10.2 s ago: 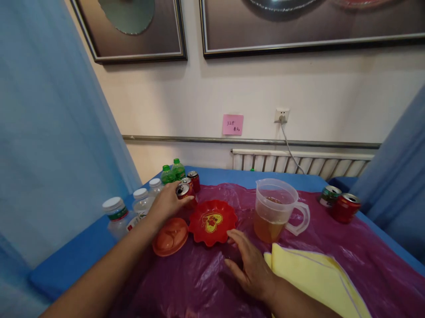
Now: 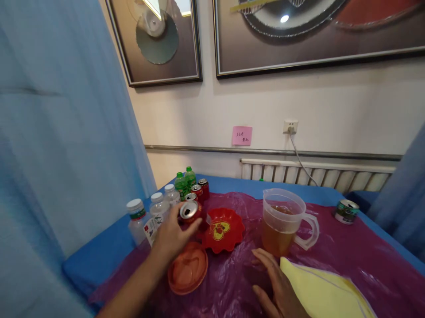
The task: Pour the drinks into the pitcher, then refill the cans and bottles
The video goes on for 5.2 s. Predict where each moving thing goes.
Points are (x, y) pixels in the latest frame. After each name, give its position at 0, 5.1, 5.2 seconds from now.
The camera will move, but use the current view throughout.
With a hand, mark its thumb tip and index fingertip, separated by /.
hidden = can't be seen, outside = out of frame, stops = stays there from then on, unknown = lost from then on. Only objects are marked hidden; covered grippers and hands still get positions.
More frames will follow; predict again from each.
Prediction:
short green can: (346, 211) (283, 184) (284, 184)
right hand: (255, 285)/(255, 255) (291, 185)/(276, 187) (292, 185)/(277, 185)

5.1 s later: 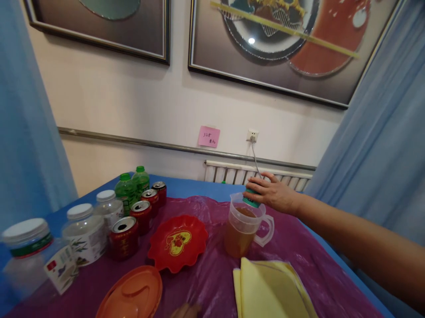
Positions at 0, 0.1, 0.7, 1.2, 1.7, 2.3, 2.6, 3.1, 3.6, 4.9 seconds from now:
short green can: (254, 193) (254, 193) (260, 184) (204, 280) (117, 283) (113, 269) (106, 272) (100, 274) stops
orange pitcher lid: (131, 296) (131, 296) (131, 296) (131, 296) (131, 296) (131, 296) (131, 296) outside (250, 283) (246, 207)
right hand: (259, 194)/(245, 195) (259, 194)/(246, 194) (259, 193)/(256, 175) (192, 317)/(201, 262) outside/(174, 306) outside outside outside/(183, 317) (220, 315)/(272, 261) (242, 220)/(239, 198)

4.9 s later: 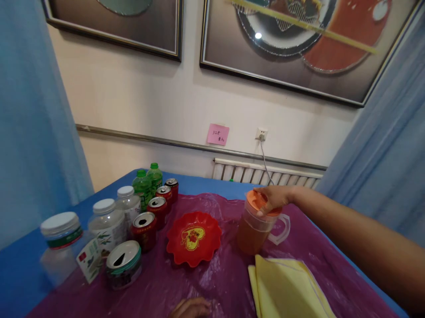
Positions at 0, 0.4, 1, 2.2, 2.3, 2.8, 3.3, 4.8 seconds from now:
right hand: (258, 216)/(252, 194) (257, 215)/(252, 195) (256, 295)/(251, 289) (264, 196)/(240, 213) (265, 195)/(242, 212) (263, 194)/(241, 212) (260, 196)/(238, 214) (307, 252)/(305, 249)

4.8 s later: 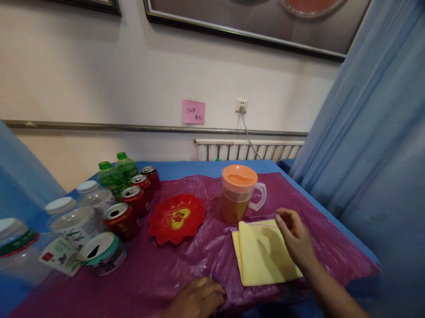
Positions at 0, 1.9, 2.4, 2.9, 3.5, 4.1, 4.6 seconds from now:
short green can: (104, 254) (104, 254) (104, 254) (99, 265) (175, 224) (198, 205) (183, 207)
orange pitcher lid: (240, 177) (232, 174) stops
clear plastic pitcher: (237, 198) (228, 195) stops
right hand: (277, 217)/(278, 214) (258, 173)/(249, 184) (247, 182)/(252, 176) (221, 208)/(217, 203) (197, 241)/(199, 211) (200, 222)/(204, 195) (201, 219)/(196, 201)

